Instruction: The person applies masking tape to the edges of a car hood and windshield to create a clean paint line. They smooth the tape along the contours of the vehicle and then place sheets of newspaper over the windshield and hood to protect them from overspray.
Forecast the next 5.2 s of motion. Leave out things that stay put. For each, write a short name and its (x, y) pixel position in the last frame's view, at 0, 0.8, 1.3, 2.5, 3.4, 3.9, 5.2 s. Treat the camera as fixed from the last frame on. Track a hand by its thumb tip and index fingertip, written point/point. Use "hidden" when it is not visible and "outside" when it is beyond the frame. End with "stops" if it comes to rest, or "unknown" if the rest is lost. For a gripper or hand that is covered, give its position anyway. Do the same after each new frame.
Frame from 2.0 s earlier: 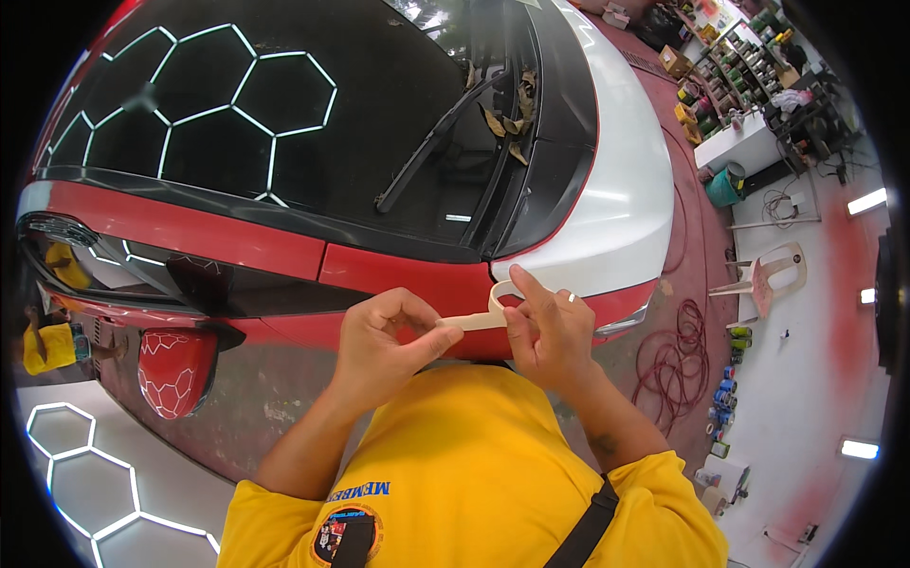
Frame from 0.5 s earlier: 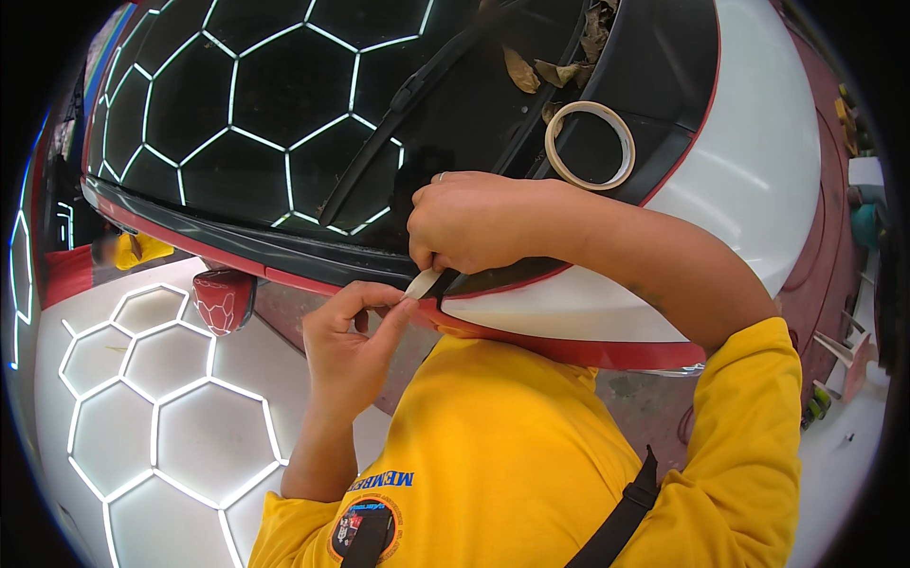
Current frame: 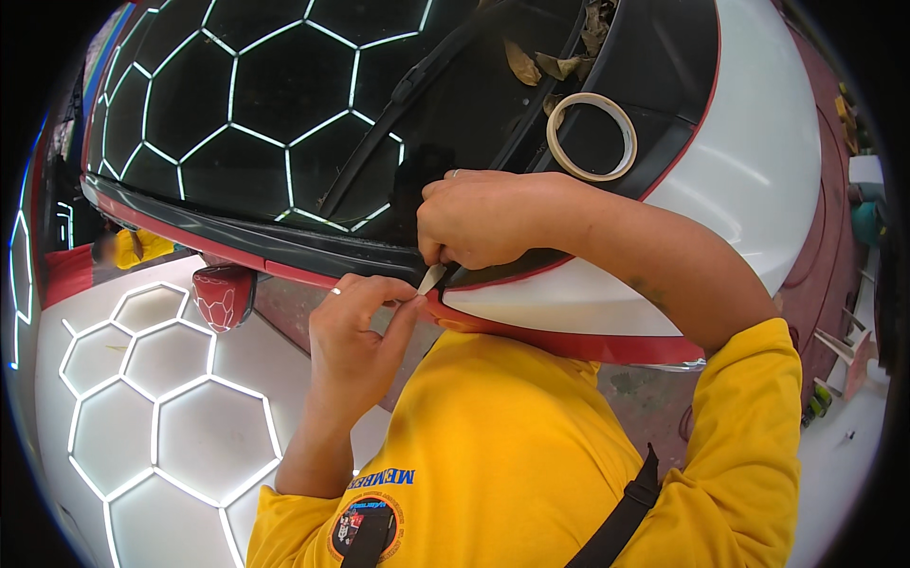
short strip of masking tape: (429, 280) (427, 282) (422, 281) (424, 282) (417, 279) stops
left hand: (415, 304)/(410, 295) (400, 303)/(402, 298) (401, 301)/(402, 293) (410, 298)/(401, 288) (415, 289)/(396, 280) (341, 263)/(312, 244) (413, 332)/(442, 278)
right hand: (454, 259)/(446, 268) (458, 262)/(455, 267) (443, 271)/(442, 267) (446, 263)/(438, 268) (453, 289)/(454, 272) (478, 242)/(446, 212) (518, 311)/(509, 286)

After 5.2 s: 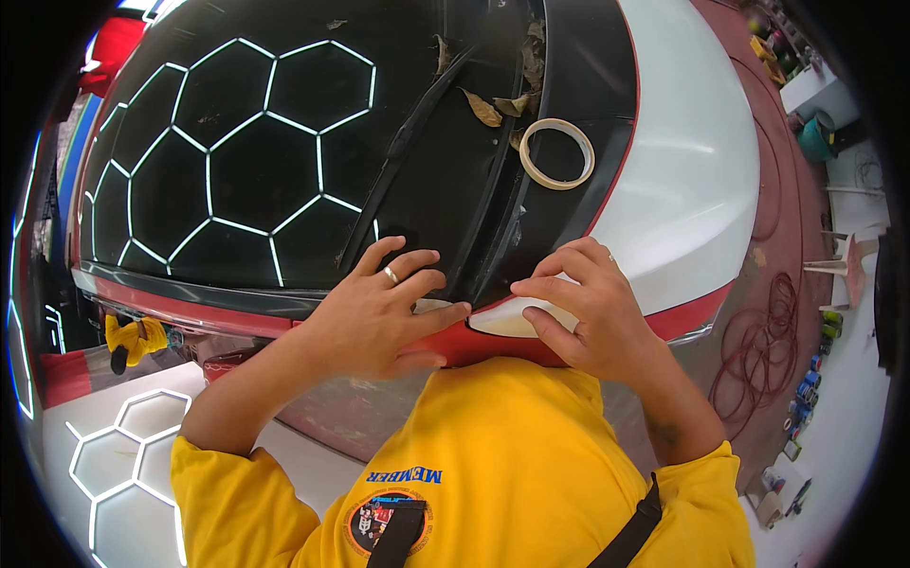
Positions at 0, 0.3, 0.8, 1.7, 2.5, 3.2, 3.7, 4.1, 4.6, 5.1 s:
roll of masking tape: (557, 153) (557, 153) (555, 148) (520, 373) (520, 358) (509, 371) (647, 228) (570, 264) (578, 274) (555, 272)
short strip of masking tape: hidden hidden hidden hidden hidden hidden (498, 282) (504, 279) (490, 289) (481, 303)
left hand: (441, 367)/(456, 312) (429, 369)/(422, 303) (482, 342)/(462, 290) (502, 397)/(495, 377) (505, 388)/(490, 369) (452, 355)/(428, 344) (460, 317)/(441, 319) (461, 281)/(441, 259) (448, 285)/(450, 273) (443, 289)/(457, 288)
right hand: (532, 315)/(519, 294) (537, 264)/(526, 237) (567, 185)/(566, 170) (517, 399)/(498, 361) (518, 386)/(494, 352) (491, 431)/(498, 381) (671, 193)/(684, 170) (525, 297)/(538, 286) (508, 313)/(517, 308) (493, 321)/(503, 320)

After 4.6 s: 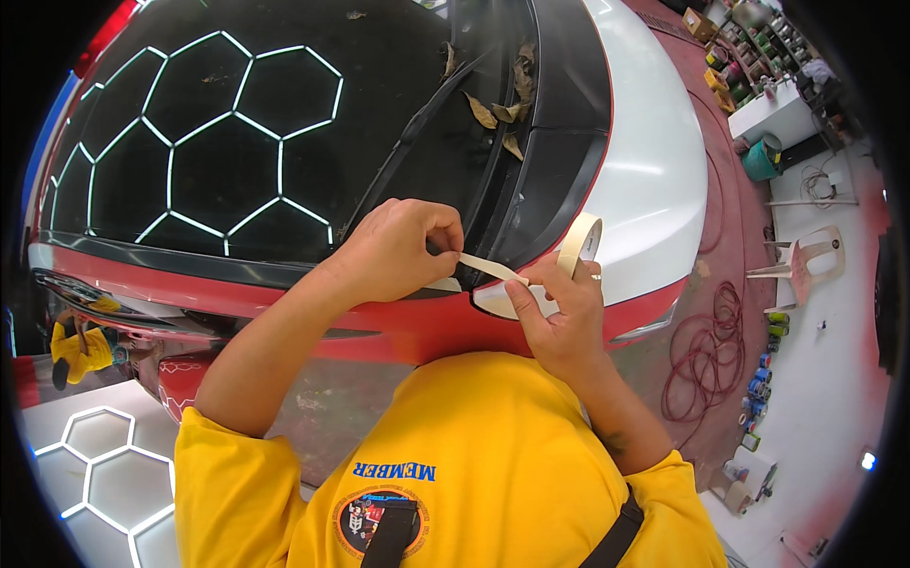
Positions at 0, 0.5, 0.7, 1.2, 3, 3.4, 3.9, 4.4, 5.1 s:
roll of masking tape: (580, 246) (562, 243) (559, 237) (558, 236) (550, 237) (548, 235) (540, 236) (551, 227) (572, 216)
short strip of masking tape: (492, 267) (481, 283) (480, 283) (482, 276) (483, 280) (480, 277) (480, 279) (484, 275) (488, 273)
left hand: (449, 265)/(449, 254) (438, 272)/(450, 272) (427, 261)/(452, 269) (453, 272)/(453, 268) (458, 275)/(466, 271) (456, 276)/(460, 271) (460, 278)/(461, 270) (456, 275)/(462, 269) (456, 276)/(453, 257)
right hand: (511, 288)/(520, 283) (498, 295)/(509, 294) (497, 292)/(510, 290) (496, 289)/(508, 287) (494, 292)/(505, 287) (495, 284)/(507, 283) (489, 283)/(501, 285) (499, 277)/(513, 276) (510, 267)/(530, 260)

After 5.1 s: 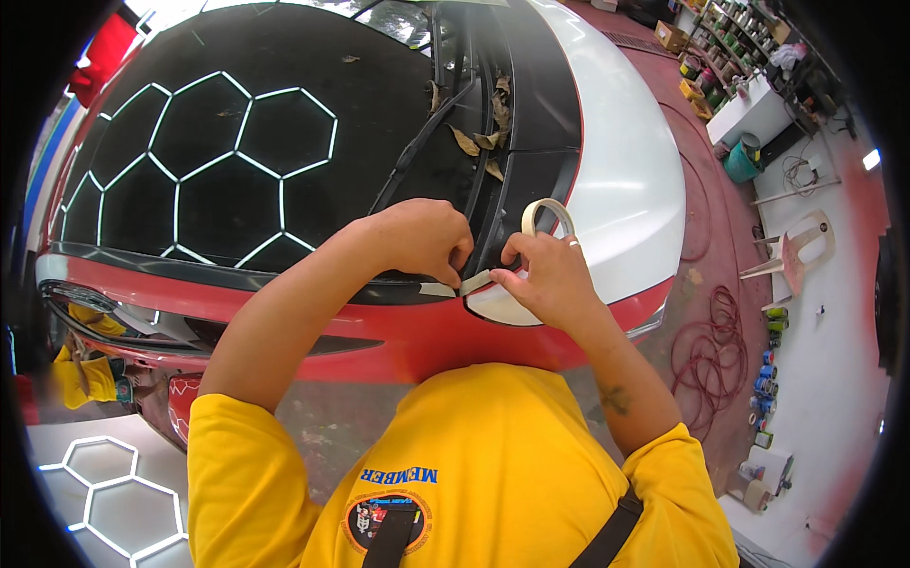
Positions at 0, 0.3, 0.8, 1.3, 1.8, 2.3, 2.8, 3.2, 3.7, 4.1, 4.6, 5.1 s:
roll of masking tape: (547, 224) (537, 227) (548, 203) (443, 223) (660, 251) (690, 369) (695, 414) hidden hidden hidden hidden hidden
left hand: (448, 287)/(445, 270) (446, 290)/(445, 278) (415, 199)/(395, 181) (392, 346)/(375, 333) (484, 338)/(451, 284) (516, 316)/(471, 279) (639, 429)/(630, 413) (832, 303)/(838, 292) unknown
right hand: (496, 275)/(514, 268) (483, 286)/(503, 279) (487, 258)/(499, 248) (468, 318)/(459, 294) (606, 279)/(614, 254) (665, 455)/(666, 451) (681, 415)/(680, 408) (740, 375)/(736, 369) (747, 235)/(741, 229) (739, 169)/(735, 169) (691, 65)/(687, 66) (652, 57)/(653, 60)

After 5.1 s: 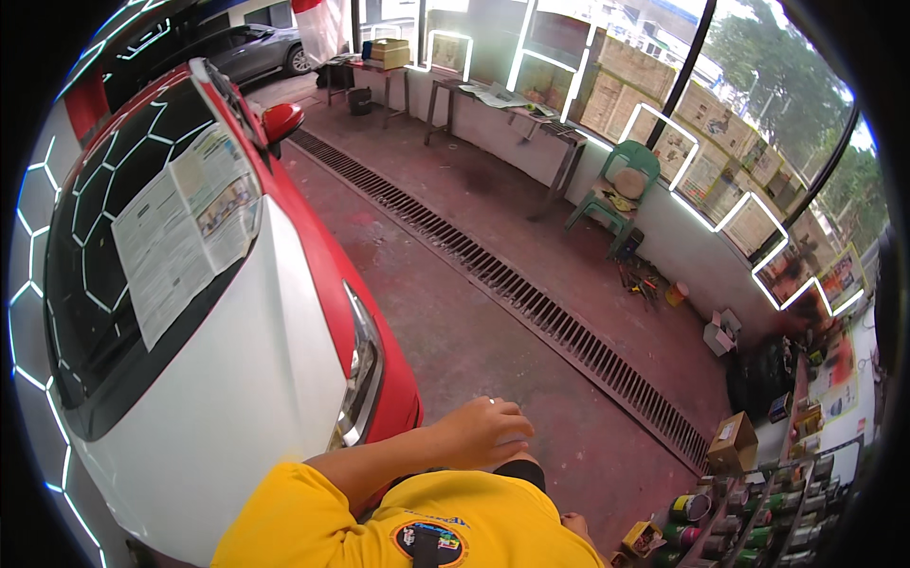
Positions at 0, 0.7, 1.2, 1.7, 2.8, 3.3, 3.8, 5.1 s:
roll of masking tape: hidden (611, 258) (595, 269) (572, 167) hidden hidden hidden hidden
large newspaper sheet with colourful ads: hidden hidden hidden hidden (524, 89) (526, 111) (524, 102) (524, 82)
black-and-white newspaper page: hidden (507, 98) (507, 98) (507, 98) (506, 82) (477, 101) (465, 81) (487, 88)
left hand: (525, 451)/(528, 440) (471, 272)/(464, 274) (468, 141)/(464, 145) (505, 110)/(501, 114) (518, 78)/(512, 82) (467, 80)/(465, 84) (467, 64)/(463, 66) (502, 85)/(502, 83)
right hand: (559, 514)/(558, 516) (589, 250)/(591, 253) (571, 265)/(577, 272) (555, 164)/(558, 168) (520, 87)/(521, 90) (548, 111)/(548, 113) (550, 101)/(550, 101) (542, 82)/(540, 87)

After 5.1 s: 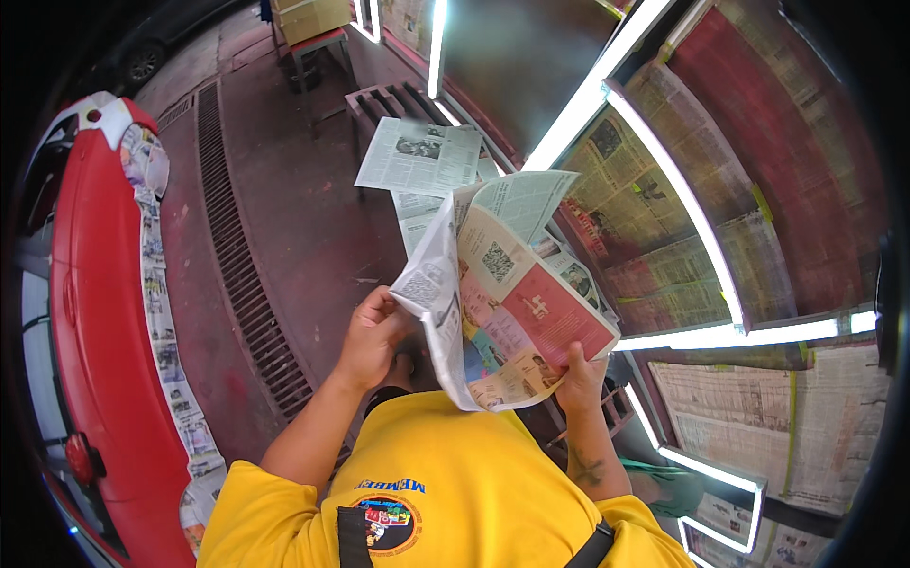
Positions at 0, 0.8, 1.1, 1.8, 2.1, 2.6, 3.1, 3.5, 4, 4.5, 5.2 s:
large newspaper sheet with colourful ads: (505, 305) (368, 441) (400, 543) outside outside outside outside hidden hidden hidden hidden
left hand: (405, 310)/(409, 295) (398, 551)/(396, 553) outside outside outside outside outside unknown
right hand: (575, 342)/(569, 316) (455, 297)/(445, 290) (387, 415)/(383, 413) outside outside outside unknown

